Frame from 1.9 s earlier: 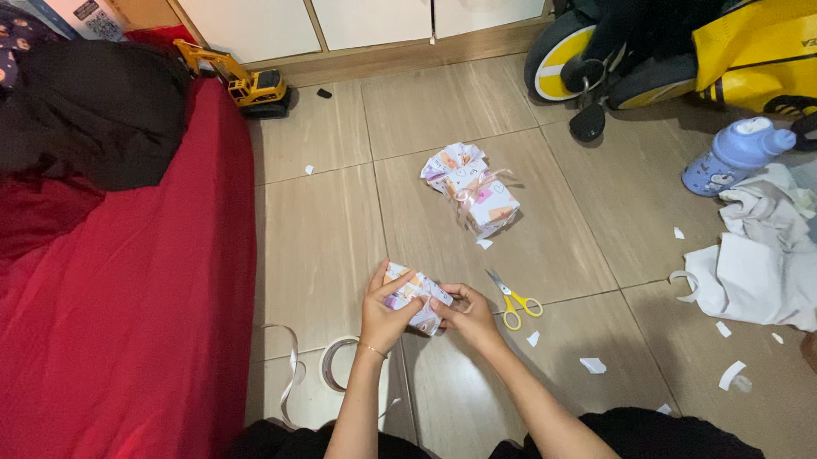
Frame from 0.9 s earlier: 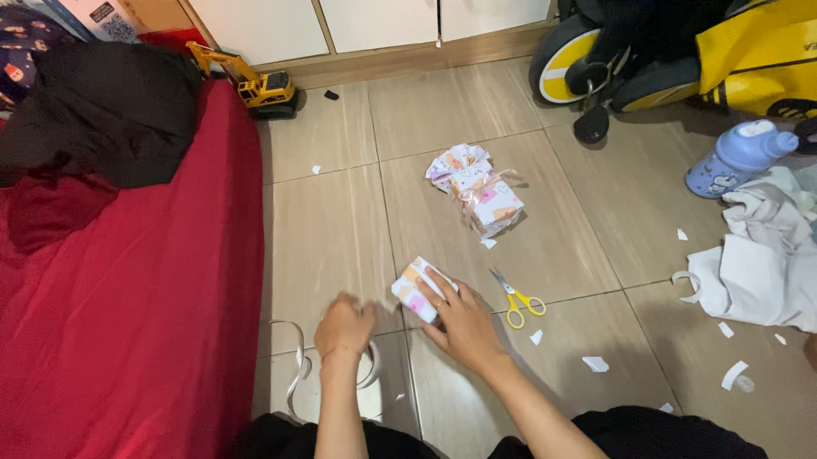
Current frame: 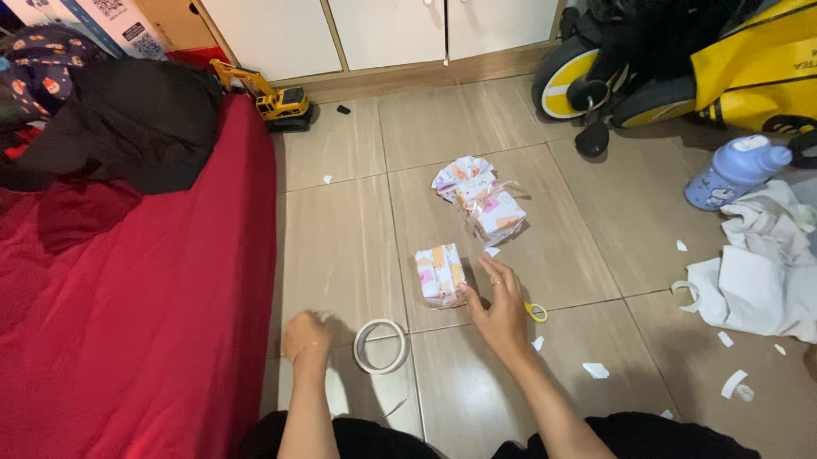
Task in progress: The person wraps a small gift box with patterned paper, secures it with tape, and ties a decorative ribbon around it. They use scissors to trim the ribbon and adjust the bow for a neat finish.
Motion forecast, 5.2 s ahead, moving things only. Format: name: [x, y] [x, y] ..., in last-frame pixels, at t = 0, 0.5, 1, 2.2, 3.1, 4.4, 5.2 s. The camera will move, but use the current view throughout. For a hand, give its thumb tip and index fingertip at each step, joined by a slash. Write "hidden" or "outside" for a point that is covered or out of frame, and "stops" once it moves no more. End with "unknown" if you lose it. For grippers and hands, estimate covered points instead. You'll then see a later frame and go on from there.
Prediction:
small gift box wrapped in patterned paper: [440, 275] [440, 275] [440, 275] [446, 270] [466, 289] stops
pink satin ribbon: [295, 353] [415, 276] [423, 280] [455, 274] [477, 266] [451, 269] [464, 276]
left hand: [324, 320]/[316, 321] [403, 269]/[406, 268] [370, 267]/[371, 265] [474, 294]/[421, 259] [451, 282]/[461, 290] [410, 254]/[418, 252] [457, 281]/[468, 277]
right hand: [463, 286]/[482, 259] [431, 315]/[428, 301] [471, 304]/[465, 289] [480, 287]/[474, 289] [511, 268]/[503, 275] [482, 296]/[476, 302] [476, 285]/[465, 287]

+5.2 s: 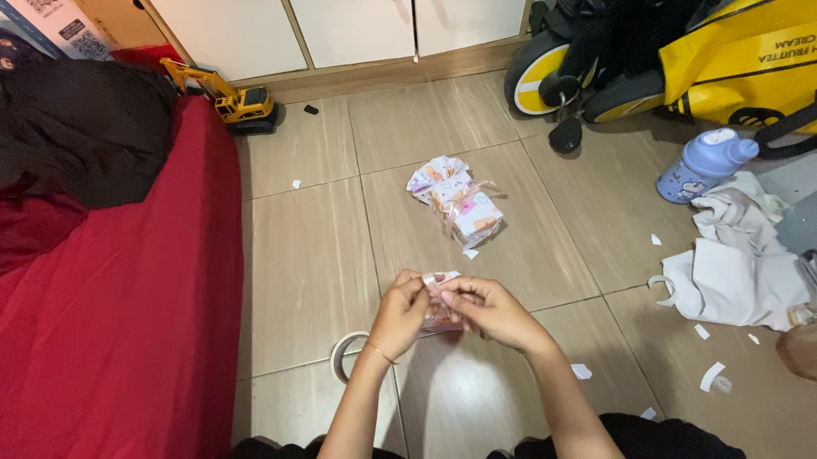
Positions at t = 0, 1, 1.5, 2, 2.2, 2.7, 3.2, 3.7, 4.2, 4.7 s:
pink satin ribbon: [433, 288] [430, 296] [435, 290] [435, 301] [438, 299] [436, 299] [444, 279] [449, 284] [450, 293] [411, 269]
left hand: [427, 291]/[438, 287] [426, 290]/[431, 277] [433, 287]/[443, 287] [429, 286]/[440, 289] [427, 285]/[436, 288] [404, 275]/[415, 285] [440, 299]/[442, 288] [456, 312]/[452, 292] [445, 315]/[447, 304] [400, 276]/[404, 273]
right hand: [446, 296]/[436, 298] [437, 305]/[438, 299] [446, 289]/[441, 291] [440, 298]/[439, 297] [440, 297]/[442, 299] [441, 304]/[440, 308] [451, 286]/[445, 284] [446, 292]/[447, 290] [445, 298]/[448, 291] [461, 289]/[453, 293]

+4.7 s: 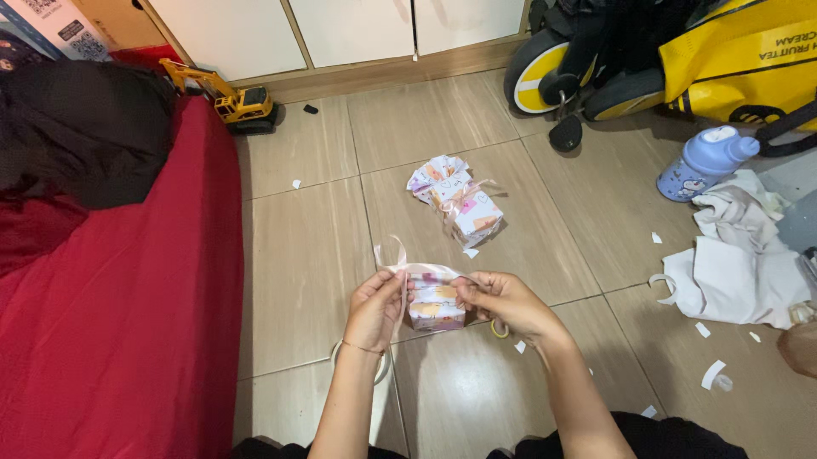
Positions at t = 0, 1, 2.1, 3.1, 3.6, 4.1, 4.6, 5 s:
pink satin ribbon: [411, 269] [434, 273] [429, 273] [437, 277] [436, 277] [435, 277] [438, 281] [448, 285]
left hand: [400, 276]/[403, 273] [430, 284]/[431, 276] [414, 279]/[414, 276] [438, 286]/[440, 281] [420, 286]/[432, 286] [424, 284]/[431, 280] [429, 288]/[436, 286] [442, 293]/[448, 293]
right hand: [461, 289]/[452, 293] [465, 270]/[453, 266] [474, 269]/[470, 265] [454, 276]/[445, 280] [448, 279]/[446, 275] [465, 280]/[463, 264] [473, 279]/[463, 263] [472, 272]/[468, 261]

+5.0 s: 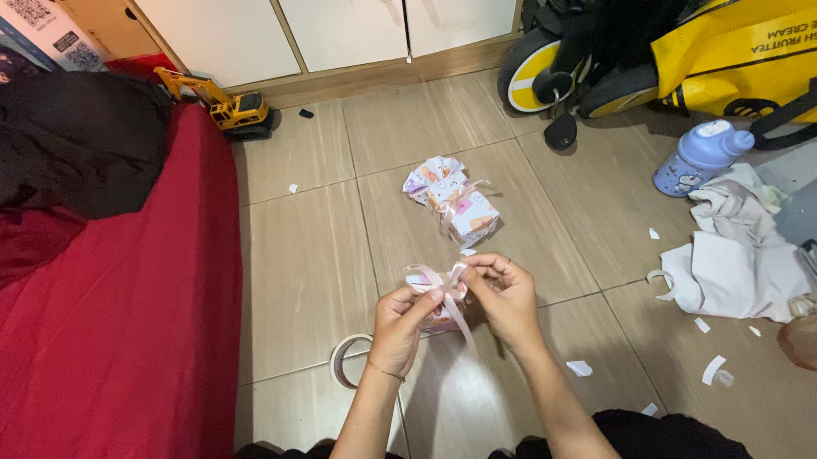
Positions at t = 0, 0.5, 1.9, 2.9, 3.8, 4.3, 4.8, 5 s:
pink satin ribbon: [442, 284] [439, 282] [440, 282] [432, 283] [433, 281] [431, 280] [419, 271] [420, 271]
left hand: [436, 293]/[442, 292] [427, 291]/[434, 286] [435, 295]/[435, 289] [420, 292]/[424, 290] [428, 288]/[433, 287] [428, 285]/[432, 284] [413, 278]/[426, 279] [413, 278]/[425, 280]
right hand: [465, 271]/[461, 260] [467, 278]/[466, 258] [471, 277]/[466, 240] [496, 258]/[487, 243] [457, 283]/[442, 273] [442, 295]/[438, 262] [431, 306]/[422, 295] [430, 313]/[418, 299]

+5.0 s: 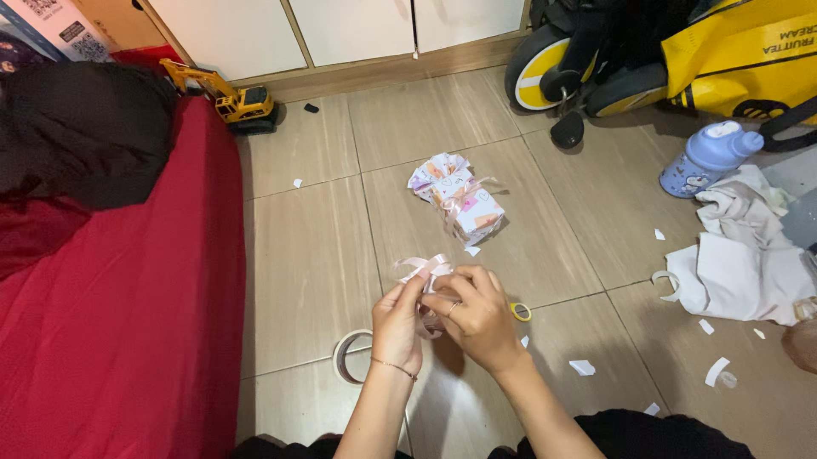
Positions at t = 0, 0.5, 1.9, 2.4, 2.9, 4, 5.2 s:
pink satin ribbon: [426, 269] [426, 278] [448, 271] [441, 272] [438, 276] [442, 282] [444, 287]
left hand: [419, 276]/[430, 279] [417, 276]/[426, 274] [429, 279]/[446, 280] [439, 283]/[435, 269] [434, 283]/[438, 271] [438, 286]/[441, 279] [446, 292]/[448, 277]
right hand: [436, 312]/[424, 297] [429, 317]/[425, 310] [458, 278]/[451, 275] [466, 268]/[460, 265] [475, 261]/[467, 264] [470, 273]/[467, 261] [498, 255]/[489, 235]

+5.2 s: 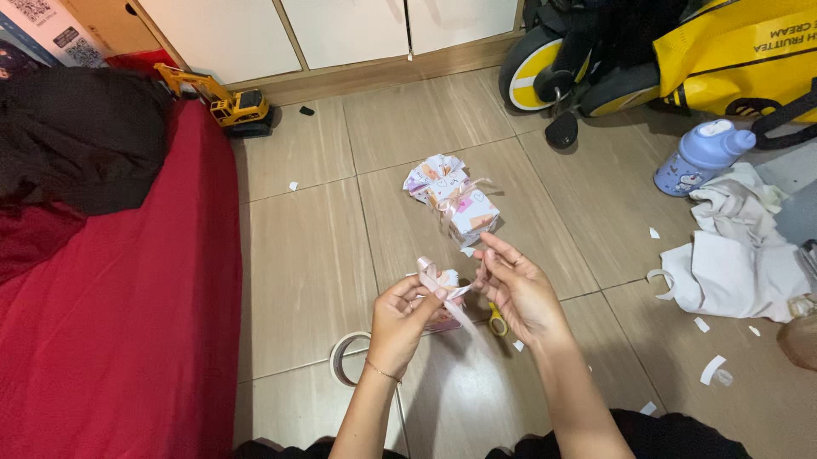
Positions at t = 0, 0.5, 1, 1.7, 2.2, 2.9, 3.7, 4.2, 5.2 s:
pink satin ribbon: [439, 287] [447, 291] [455, 304] [427, 278] [431, 281] [434, 280] [439, 283] [444, 293] [451, 291]
left hand: [441, 292]/[442, 277] [446, 300]/[441, 274] [454, 306]/[457, 294] [423, 284]/[427, 275] [427, 285]/[433, 283] [435, 293]/[441, 290] [430, 294]/[435, 288] [398, 280]/[410, 294] [418, 299]/[415, 257]
right hand: [492, 255]/[483, 235] [473, 276]/[458, 260] [476, 276]/[458, 261] [450, 294]/[443, 278] [443, 296]/[440, 280] [451, 288]/[443, 282] [453, 290]/[445, 283] [457, 291]/[451, 296] [461, 288]/[461, 296]

